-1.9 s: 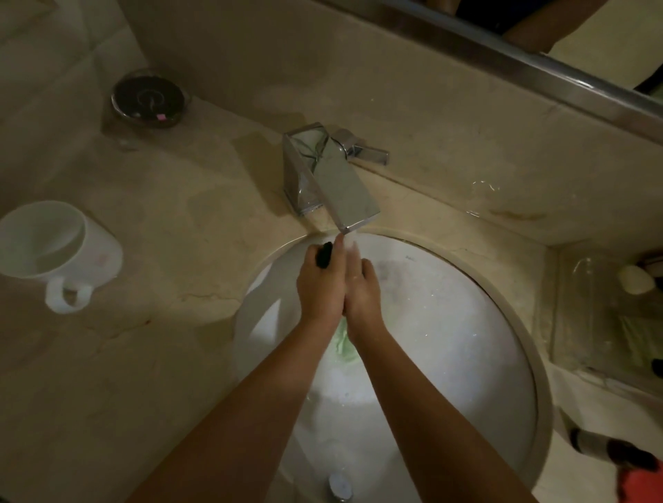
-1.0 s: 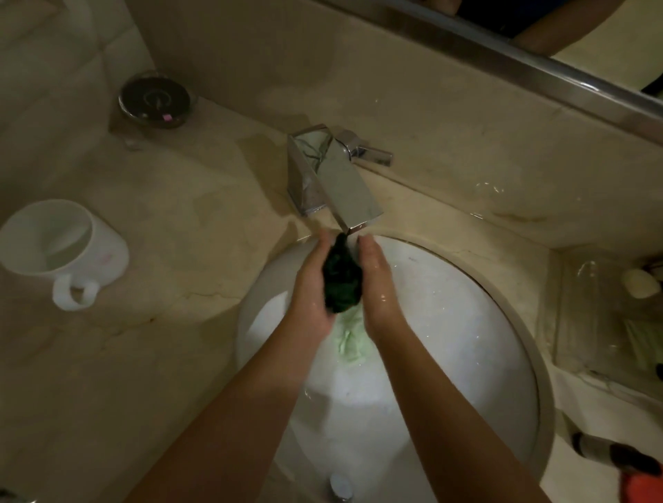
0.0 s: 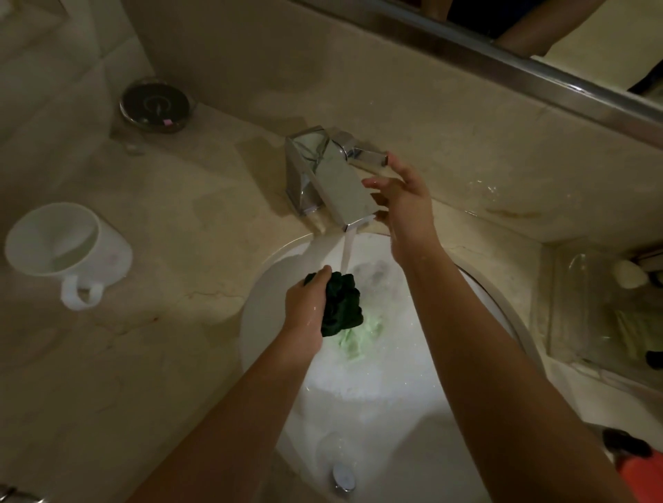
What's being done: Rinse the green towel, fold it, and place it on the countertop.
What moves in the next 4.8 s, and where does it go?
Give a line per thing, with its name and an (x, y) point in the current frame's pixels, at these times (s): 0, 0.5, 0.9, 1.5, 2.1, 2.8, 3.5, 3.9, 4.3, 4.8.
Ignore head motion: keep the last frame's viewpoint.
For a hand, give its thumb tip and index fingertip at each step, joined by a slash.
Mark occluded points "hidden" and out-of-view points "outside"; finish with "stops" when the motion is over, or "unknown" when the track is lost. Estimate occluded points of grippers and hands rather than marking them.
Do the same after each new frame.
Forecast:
dark green towel: (340, 303) (350, 311) (390, 374) (394, 374) (419, 393) (412, 398) (426, 393) (427, 416) (426, 412) (413, 419)
left hand: (330, 267)/(335, 277) (347, 270)/(346, 282) (421, 378)/(415, 342) (398, 326)/(402, 355) (417, 355)/(414, 355) (410, 383)/(418, 364) (400, 426)/(412, 386) (417, 367)/(435, 378) (433, 417)/(428, 373) (402, 449)/(434, 382)
right hand: (383, 190)/(383, 156) (388, 227)/(384, 203) (394, 354)/(373, 342) (428, 373)/(385, 382) (444, 371)/(442, 374) (476, 380)/(443, 417) (450, 390)/(457, 363) (457, 417)/(487, 364) (469, 412)/(490, 353) (480, 383)/(395, 417)

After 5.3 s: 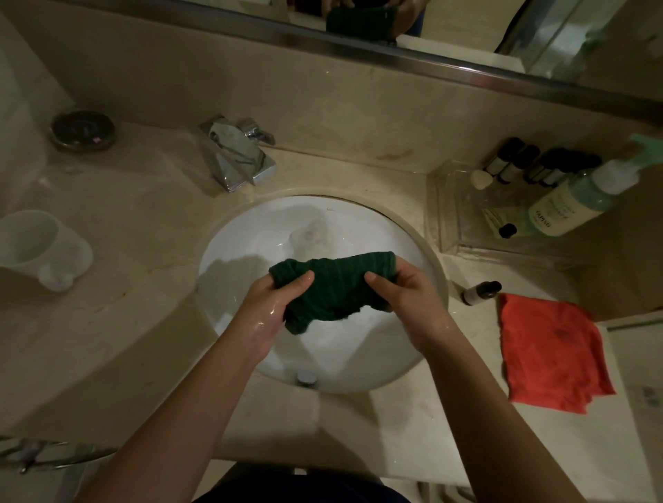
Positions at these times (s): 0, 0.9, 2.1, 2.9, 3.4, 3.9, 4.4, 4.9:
dark green towel: (334, 287) (348, 279) (326, 325) (317, 307) (337, 297) (359, 286) (358, 273) (353, 276)
left hand: (314, 274)/(316, 270) (269, 269)/(259, 233) (334, 264)/(333, 250) (313, 265)/(306, 211) (305, 309)/(315, 272) (332, 296)/(321, 282) (324, 278)/(302, 258) (318, 258)/(317, 214)
right hand: (365, 274)/(358, 269) (431, 253)/(423, 245) (329, 286)/(333, 281) (363, 261)/(323, 292) (372, 258)/(376, 252) (376, 256)/(363, 243) (383, 244)/(384, 239) (386, 259)/(387, 223)

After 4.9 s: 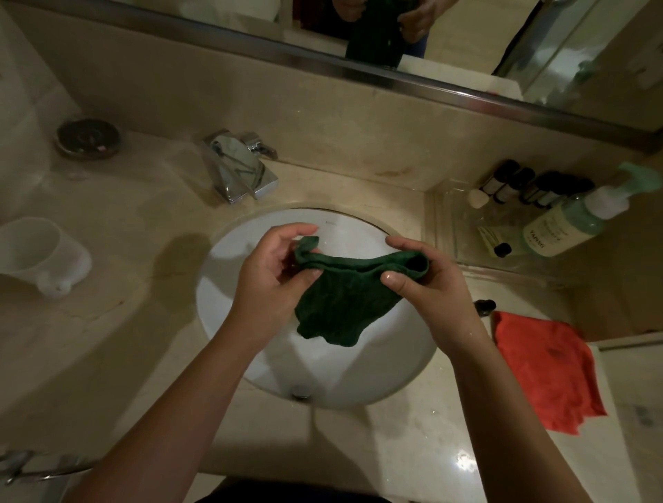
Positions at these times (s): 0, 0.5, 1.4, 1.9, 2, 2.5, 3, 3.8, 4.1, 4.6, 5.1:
dark green towel: (350, 294) (338, 279) (345, 299) (343, 323) (336, 332) (334, 302) (351, 295) (375, 283) (403, 296) (511, 422) (580, 393)
left hand: (317, 274)/(317, 232) (296, 256)/(286, 212) (339, 324)/(337, 301) (334, 305)/(340, 279) (331, 308)/(337, 282) (316, 294)/(317, 268) (318, 273)/(299, 235) (325, 241)/(326, 227) (373, 262)/(365, 244) (467, 346)/(467, 358) (549, 399)/(551, 349)
right hand: (384, 278)/(385, 241) (390, 279)/(390, 279) (381, 255)/(356, 251) (362, 286)/(326, 314) (385, 282)/(332, 306) (371, 302)/(363, 300) (392, 289)/(391, 282) (419, 285)/(434, 253) (432, 318)/(477, 254) (525, 443)/(565, 389) (595, 410)/(610, 360)

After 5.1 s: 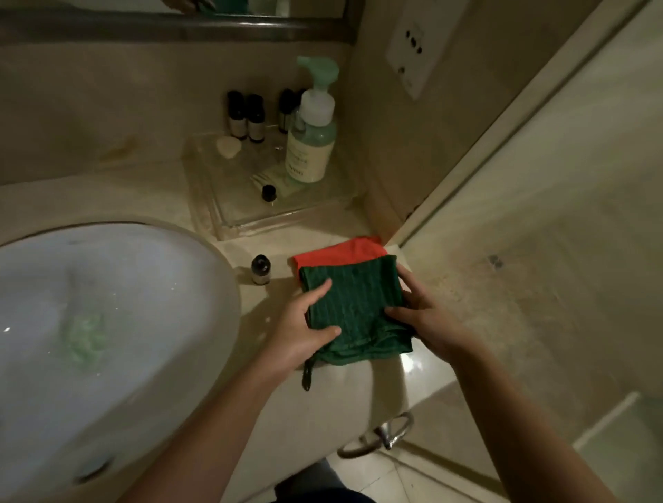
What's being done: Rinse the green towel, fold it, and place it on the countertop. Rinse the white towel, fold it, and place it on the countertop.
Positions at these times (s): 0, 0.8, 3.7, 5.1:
dark green towel: (356, 309) (362, 276) stops
pale greenish-white towel: (86, 338) (86, 338) hidden outside
left hand: (342, 326)/(334, 276) (272, 339)/(232, 296) outside outside
right hand: (387, 311)/(384, 260) (287, 331)/(292, 321) outside outside

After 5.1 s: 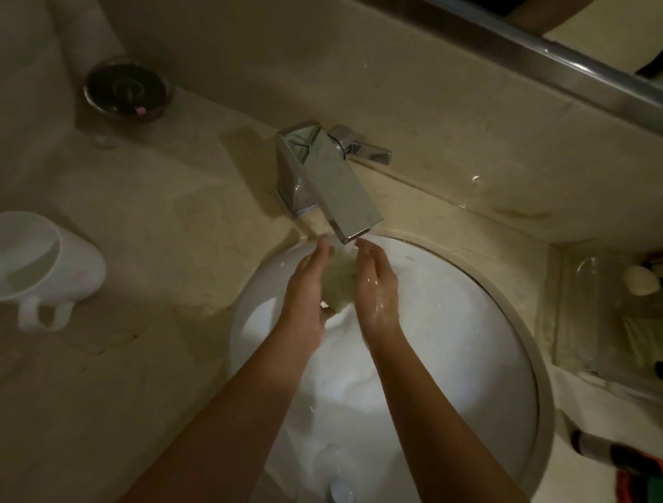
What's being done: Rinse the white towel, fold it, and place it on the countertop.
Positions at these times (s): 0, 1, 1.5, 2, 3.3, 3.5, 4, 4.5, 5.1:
pale greenish-white towel: (339, 282) (334, 250) (333, 286) (337, 289) (330, 289) (325, 260) (352, 274) (331, 265) (349, 267)
left hand: (328, 236)/(334, 246) (309, 237)/(315, 238) (337, 238)/(329, 234) (320, 247)/(334, 257) (317, 236)/(326, 247) (334, 238)/(337, 247) (327, 231)/(341, 250) (354, 240)/(346, 246) (331, 243)/(339, 251)
right hand: (367, 245)/(353, 238) (346, 250)/(342, 254) (342, 244)/(340, 239) (346, 237)/(339, 252) (352, 270)/(360, 248) (353, 241)/(335, 247) (391, 243)/(378, 247) (352, 239)/(324, 249) (370, 251)/(355, 269)

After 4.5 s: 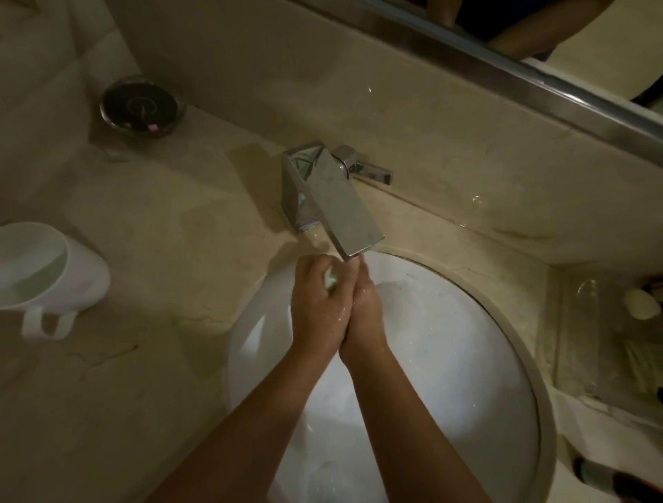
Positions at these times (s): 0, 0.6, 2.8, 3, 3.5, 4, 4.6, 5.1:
pale greenish-white towel: (331, 280) (350, 282) (343, 290) (334, 284) (332, 274) (326, 274) (319, 274) (348, 294)
left hand: (355, 257)/(348, 262) (332, 258)/(340, 266) (328, 257)/(336, 263) (316, 248)/(334, 260) (356, 255)/(352, 259) (326, 249)/(339, 259) (331, 250)/(342, 255) (331, 252)/(339, 261)
right hand: (353, 255)/(326, 264) (371, 267)/(355, 285) (375, 263)/(363, 274) (343, 280)/(350, 278) (368, 259)/(328, 264) (349, 263)/(332, 277) (331, 254)/(326, 267) (375, 259)/(372, 271)

